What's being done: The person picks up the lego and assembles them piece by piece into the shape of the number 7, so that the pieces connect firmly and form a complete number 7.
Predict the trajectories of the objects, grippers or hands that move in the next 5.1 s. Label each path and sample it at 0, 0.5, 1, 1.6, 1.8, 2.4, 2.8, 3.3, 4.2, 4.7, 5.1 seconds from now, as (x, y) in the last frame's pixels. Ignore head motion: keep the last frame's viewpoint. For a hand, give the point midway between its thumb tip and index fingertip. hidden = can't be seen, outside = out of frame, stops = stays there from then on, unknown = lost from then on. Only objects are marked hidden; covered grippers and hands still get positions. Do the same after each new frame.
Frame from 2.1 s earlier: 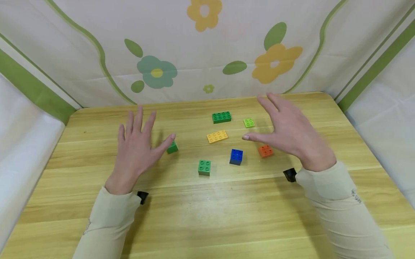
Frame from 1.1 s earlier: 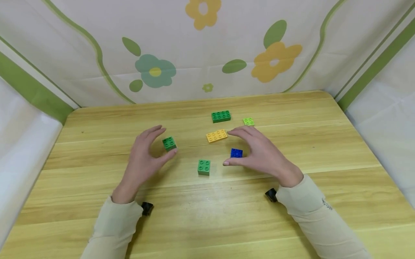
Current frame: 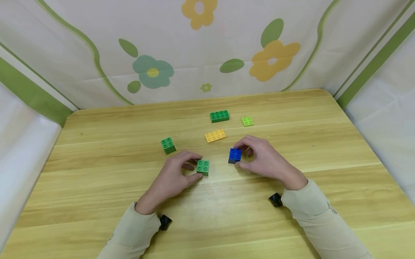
light green 2x2 lego brick: (203, 168) (203, 167) (204, 167) (218, 164) (220, 164) (221, 170) stops
blue 2x2 lego brick: (235, 156) (235, 156) (235, 156) (233, 151) (228, 152) (221, 158) stops
left hand: (202, 169) (202, 169) (203, 169) (216, 166) stops
right hand: (236, 158) (236, 158) (236, 158) (232, 153) (227, 154) (220, 160) (220, 161) stops

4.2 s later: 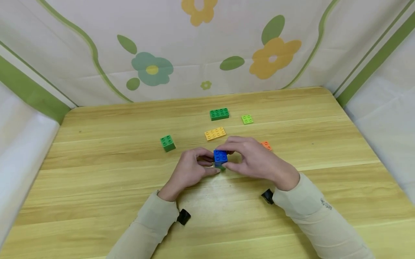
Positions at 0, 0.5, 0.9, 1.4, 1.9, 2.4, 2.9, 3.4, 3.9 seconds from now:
light green 2x2 lego brick: (221, 168) (221, 169) (221, 169) (221, 169) (221, 169) (218, 172) (213, 178) stops
blue 2x2 lego brick: (220, 158) (221, 157) (221, 158) (221, 158) (220, 158) (217, 161) (212, 169) stops
left hand: (219, 165) (219, 166) (218, 165) (219, 166) (218, 166) (215, 170) (210, 176) stops
right hand: (218, 160) (218, 162) (218, 161) (219, 163) (218, 162) (217, 166) (199, 139) (170, 141) (174, 140)

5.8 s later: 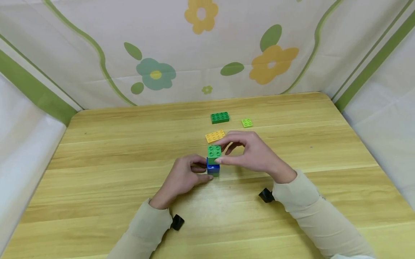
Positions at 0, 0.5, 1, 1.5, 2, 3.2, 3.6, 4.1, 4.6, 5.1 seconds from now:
light green 2x2 lego brick: (214, 175) (216, 171) (216, 171) (216, 171) (216, 171) (225, 172) stops
blue 2x2 lego brick: (213, 168) (216, 166) (215, 167) (215, 168) (215, 168) (224, 167) stops
green 2x2 lego brick: (215, 154) (216, 152) (216, 154) (215, 155) (216, 155) (227, 155) stops
yellow 2x4 lego plate: (215, 136) (215, 136) (215, 136) (215, 136) (215, 136) (215, 136) (218, 135) (217, 135) (214, 127) (212, 124)
left hand: (212, 172) (214, 169) (214, 169) (214, 169) (214, 169) (211, 138) (217, 137) (217, 138) (216, 131) (213, 128)
right hand: (215, 155) (217, 153) (215, 155) (215, 156) (215, 157) (227, 161) stops

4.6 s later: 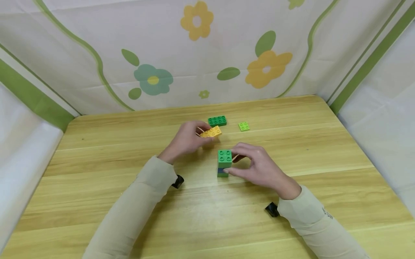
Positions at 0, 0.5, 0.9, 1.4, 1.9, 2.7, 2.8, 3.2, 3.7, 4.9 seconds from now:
yellow 2x4 lego plate: (211, 132) (209, 130) (210, 134) (212, 144) (217, 152) stops
left hand: (213, 135) (210, 132) (211, 136) (214, 147) (220, 156) stops

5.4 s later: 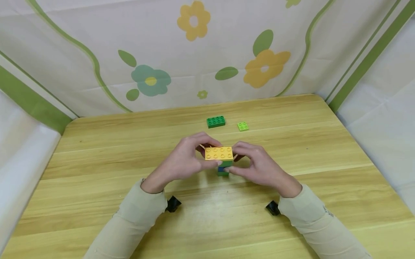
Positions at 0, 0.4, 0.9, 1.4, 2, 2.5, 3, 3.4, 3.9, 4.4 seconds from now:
light green 2x2 lego brick: (223, 174) (225, 173) (235, 174) (242, 175) stops
blue 2x2 lego brick: (222, 170) (224, 170) (235, 170) (242, 171) (245, 171) stops
green 2x2 lego brick: (226, 163) (229, 163) (237, 165) (244, 166) stops
yellow 2x4 lego plate: (219, 153) (221, 153) (233, 154) (240, 156) (242, 156) stops
lime green 2x2 lego plate: (243, 127) (243, 127) (243, 127) (243, 127) (244, 126) (242, 127) (241, 128) (239, 129) (238, 129) (233, 127)
left hand: (221, 158) (224, 156) (227, 128) (242, 127) (243, 127) (241, 129) (240, 130) (237, 130) (236, 130) (231, 129)
right hand: (225, 166) (227, 165) (240, 167) (247, 168) (246, 168) (250, 163) stops

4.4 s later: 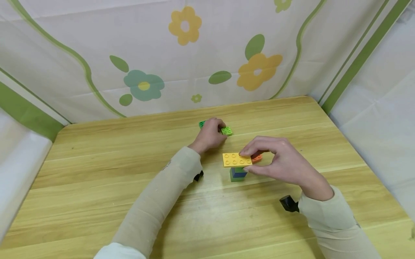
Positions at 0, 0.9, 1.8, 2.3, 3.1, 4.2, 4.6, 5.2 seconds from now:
lime green 2x2 lego plate: (227, 131) (220, 131) (220, 130) (218, 128) (218, 129) (216, 127) (215, 127) (213, 127)
dark green 2x4 lego brick: (202, 124) (199, 121) hidden hidden hidden hidden hidden (211, 119)
left hand: (226, 132) (220, 131) (219, 130) (218, 129) (217, 130) (215, 129) stops

